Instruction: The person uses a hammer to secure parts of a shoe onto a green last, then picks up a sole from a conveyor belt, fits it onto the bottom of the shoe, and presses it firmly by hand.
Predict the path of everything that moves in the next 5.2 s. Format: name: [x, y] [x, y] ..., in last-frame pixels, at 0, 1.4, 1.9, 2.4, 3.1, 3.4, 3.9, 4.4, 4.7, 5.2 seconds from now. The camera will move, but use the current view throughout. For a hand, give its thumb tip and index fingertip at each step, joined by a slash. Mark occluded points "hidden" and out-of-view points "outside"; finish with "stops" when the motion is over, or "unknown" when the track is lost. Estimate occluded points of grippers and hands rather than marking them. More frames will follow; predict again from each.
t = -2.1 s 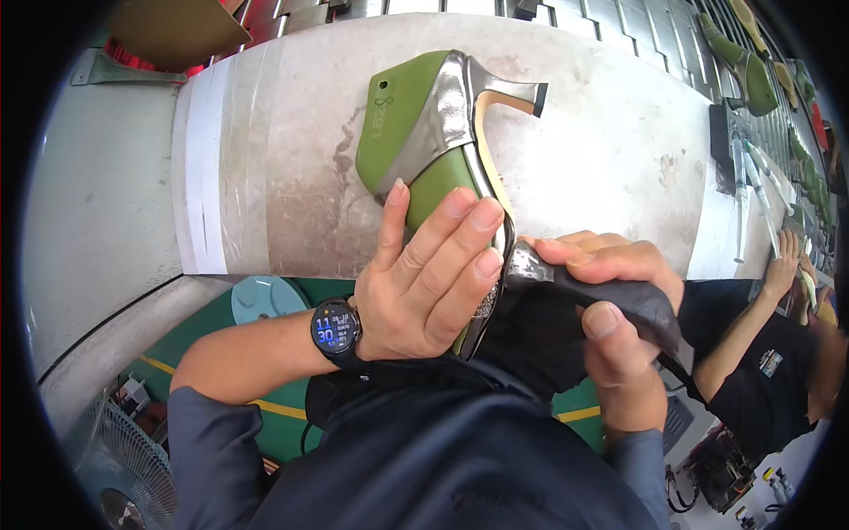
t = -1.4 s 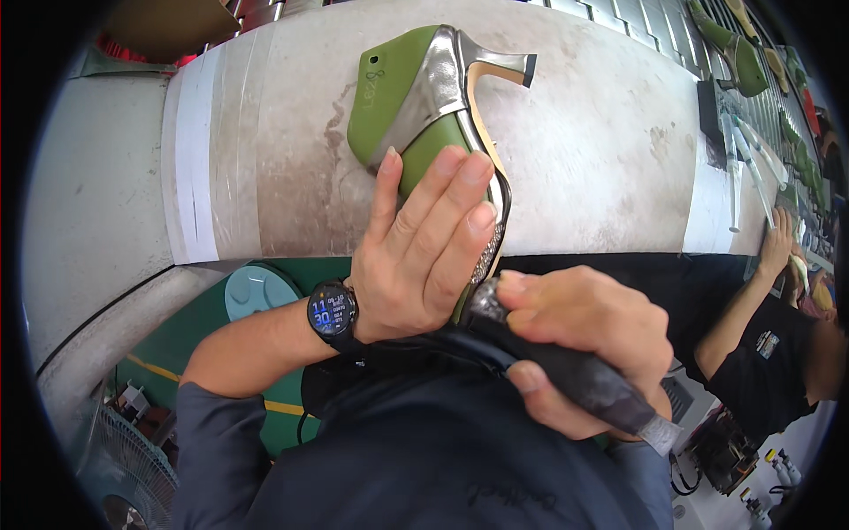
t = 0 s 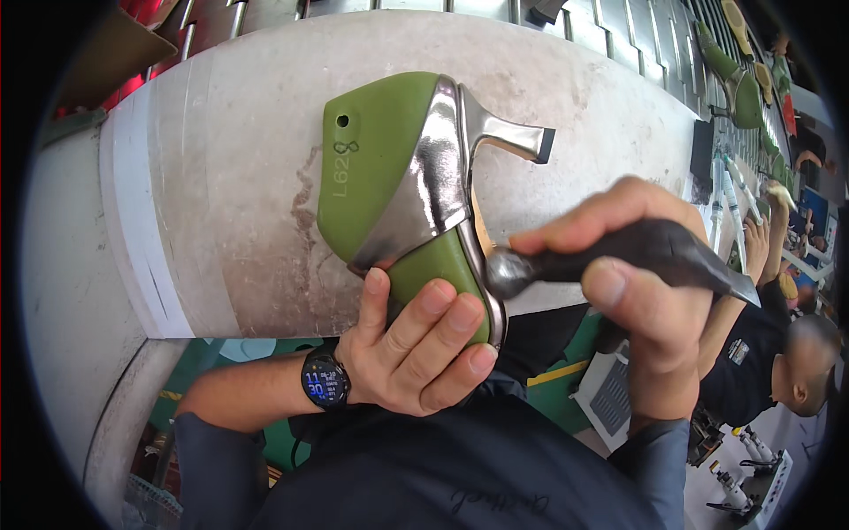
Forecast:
silver high-heeled shoe on green last: [424, 219] [433, 221] [428, 210] [420, 207] [423, 204] [383, 262] [465, 358] [468, 363] [712, 162] [687, 25]
dark metal cobbler's hammer: [630, 258] [613, 190] [638, 296] [677, 288] [628, 289] [624, 187] stops
left hand: [464, 344]/[488, 346] [433, 319]/[474, 124] [462, 322]/[520, 224] [451, 314]/[511, 236] [453, 310]/[517, 228] outside/[523, 287] [501, 462]/[551, 338] [500, 431]/[549, 284] [516, 301]/[515, 201] [513, 295]/[550, 232]
right hand: [601, 276]/[564, 234] [663, 103]/[598, 130] [703, 317]/[654, 283] [752, 351]/[724, 293] [653, 318]/[638, 289] [527, 353]/[598, 336] [451, 398]/[528, 410] [455, 410]/[527, 405] [741, 263]/[741, 193] [707, 29]/[747, 42]

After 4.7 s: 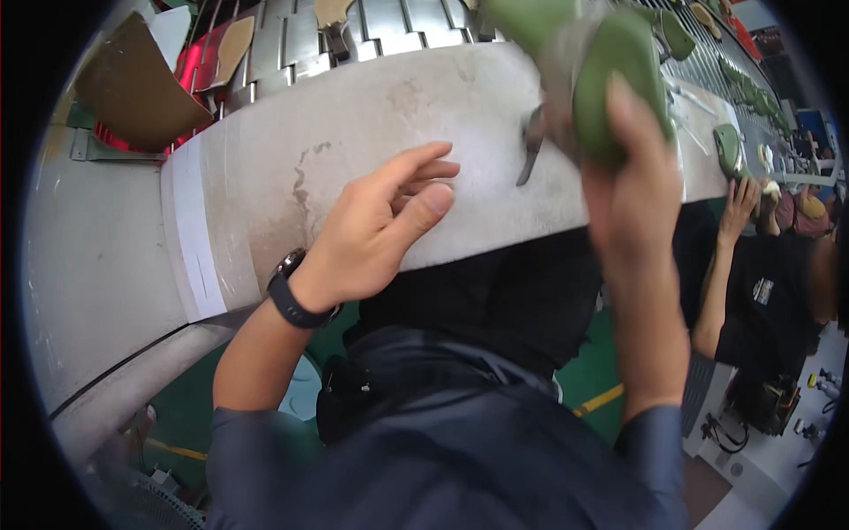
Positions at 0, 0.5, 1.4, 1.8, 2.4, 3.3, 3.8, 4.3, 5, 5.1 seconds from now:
silver high-heeled shoe on green last: [590, 73] outside [593, 14] stops
green last with silver rhinestone shoe upper: outside outside outside outside [365, 185] [398, 231] [581, 352] hidden [549, 463] [547, 463]
tan sole with silver heel: [456, 20] [456, 20] [497, 77] [529, 74] [484, 126] [529, 154] [572, 276] [517, 315] [516, 306] [520, 297]
left hand: [443, 203]/[435, 152] [458, 219]/[459, 158] outside outside [314, 246]/[279, 202] [354, 92]/[356, 6] [491, 82]/[515, 31] [596, 403]/[556, 105] [562, 249]/[560, 104] [555, 306]/[579, 117]
right hand: [608, 98]/[592, 64] outside [529, 139]/[510, 107] [533, 95]/[512, 86] [551, 116]/[546, 95] [541, 206]/[547, 196] [562, 294]/[523, 271] [511, 315]/[473, 299] [507, 309]/[473, 304] [515, 302]/[478, 295]

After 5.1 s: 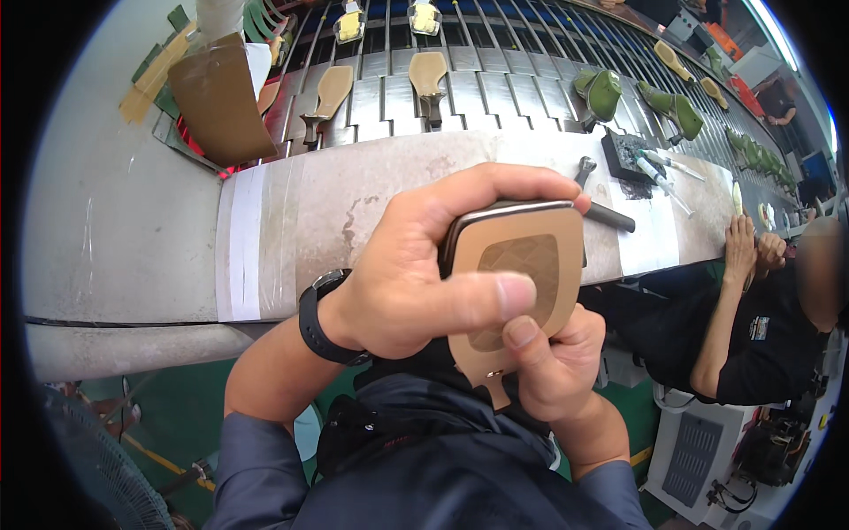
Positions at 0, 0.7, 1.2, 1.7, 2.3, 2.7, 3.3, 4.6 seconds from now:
green last with silver rhinestone shoe upper: [501, 272] [515, 224] [527, 224] [465, 305] [430, 276] [441, 238] [454, 193] [472, 262]
tan sole with silver heel: [511, 298] [552, 250] [560, 248] [490, 329] [412, 311] [436, 266] [461, 205] [492, 257]
left hand: [528, 282]/[556, 177] [506, 100]/[574, 118] [550, 198]/[564, 128] [464, 300]/[497, 243] [384, 206]/[381, 178] [439, 133]/[447, 124] [465, 83]/[495, 76] [411, 123]/[469, 162]
right hand: [510, 316]/[483, 315] [565, 229]/[524, 241] [584, 232]/[534, 238] [485, 346]/[480, 345] [427, 339]/[455, 346] [452, 265]/[475, 294] [474, 226]/[467, 256] [510, 336]/[510, 303]

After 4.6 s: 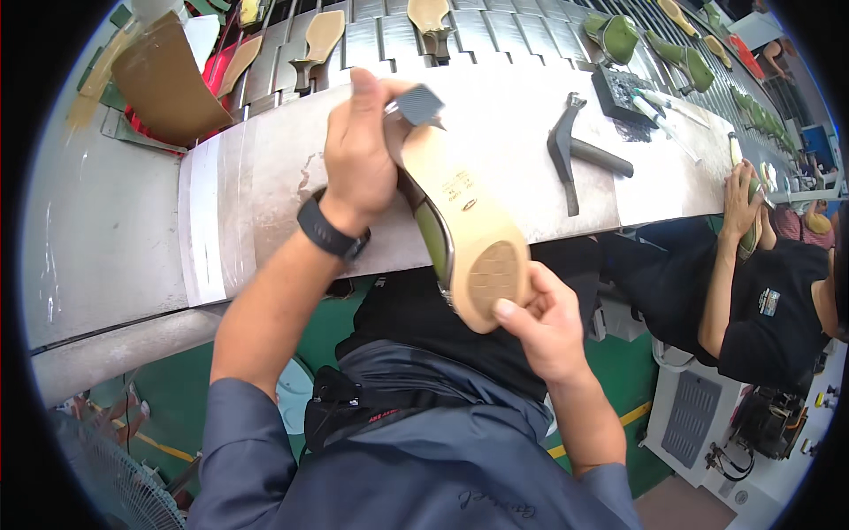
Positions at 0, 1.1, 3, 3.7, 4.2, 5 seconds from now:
green last with silver rhinestone shoe upper: [444, 219] [430, 190] [458, 212] [460, 219] [451, 196] [420, 192]
tan sole with silver heel: [467, 212] [450, 206] [490, 218] [491, 225] [485, 196] [431, 219]
left hand: [353, 63]/[434, 102] [374, 86]/[475, 130] [496, 75]/[500, 108] [503, 75]/[501, 106] [453, 123]/[435, 89] [415, 249]/[403, 182]
right hand: [496, 302]/[495, 262] [474, 195]/[463, 146] [468, 163]/[475, 173] [470, 181]/[478, 161] [455, 168]/[468, 134] [451, 199]/[457, 142]

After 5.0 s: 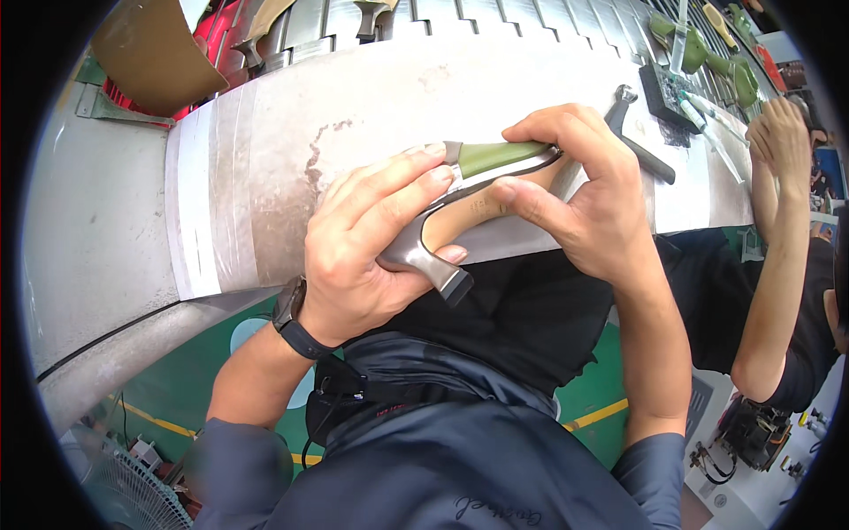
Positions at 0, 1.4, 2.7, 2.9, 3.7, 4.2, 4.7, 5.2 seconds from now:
dark metal cobbler's hammer: [626, 135] [626, 135] [652, 163] [651, 157] [647, 96] [643, 221] [650, 210] [554, 280]
green last with silver rhinestone shoe upper: [464, 179] [492, 169] [519, 147] [525, 154] [526, 155] [526, 157] [508, 160] [506, 150]
tan sole with silver heel: [475, 212] [505, 202] [541, 155] [547, 160] [549, 168] [548, 167] [533, 184] [523, 173]
left hand: [451, 244]/[449, 167] [501, 194]/[481, 145] [513, 190]/[546, 78] [511, 203]/[537, 81] [510, 209]/[534, 84] [512, 197]/[542, 78] [497, 202]/[504, 99] [496, 160]/[501, 108]
right hand: [500, 191]/[513, 125] [531, 184]/[523, 105] [614, 148]/[597, 124] [613, 150]/[599, 124] [615, 80]/[598, 75] [574, 218]/[575, 174] [612, 215]/[621, 165] [512, 266]/[535, 210]

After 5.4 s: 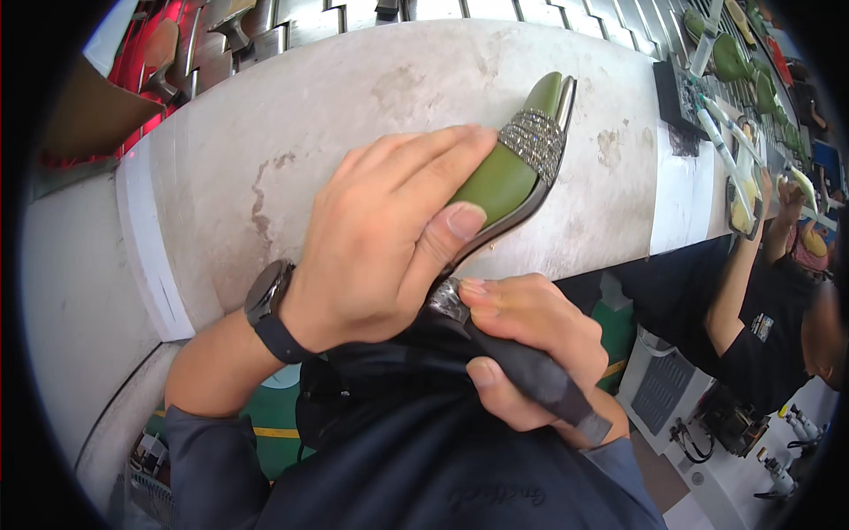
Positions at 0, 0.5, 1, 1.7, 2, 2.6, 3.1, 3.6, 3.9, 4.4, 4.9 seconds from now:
dark metal cobbler's hammer: [524, 364] [529, 371] [658, 236] [645, 220] [689, 514] [733, 505] [540, 353] [540, 376] [544, 406] [513, 469] [564, 386]
green last with silver rhinestone shoe upper: [484, 199] [484, 198] [489, 189] [583, 188] [571, 248] [500, 348] [408, 263] [406, 254] [402, 250] [407, 251] [413, 245]
tan sole with silver heel: [501, 232] [502, 233] [514, 201] [632, 212] [660, 270] [555, 414] [465, 262] [462, 260] [458, 252] [466, 249] [467, 240]
left hand: [466, 204]/[476, 129] [471, 198]/[485, 130] [519, 211]/[517, 88] [614, 271]/[711, 47] [634, 290]/[764, 163] [559, 345]/[692, 337] [465, 325]/[442, 302] [473, 341]/[453, 313] [448, 316]/[449, 307] [462, 325]/[448, 299] [447, 323]/[450, 312]
right hand: [465, 352]/[479, 305] [477, 326]/[496, 286] [622, 205]/[618, 166] [625, 177]/[613, 146] outside/[695, 462] outside/[723, 426] [526, 329]/[516, 294] [524, 374]/[520, 339] [505, 397]/[502, 370] [472, 443]/[467, 425] [518, 390]/[520, 343]

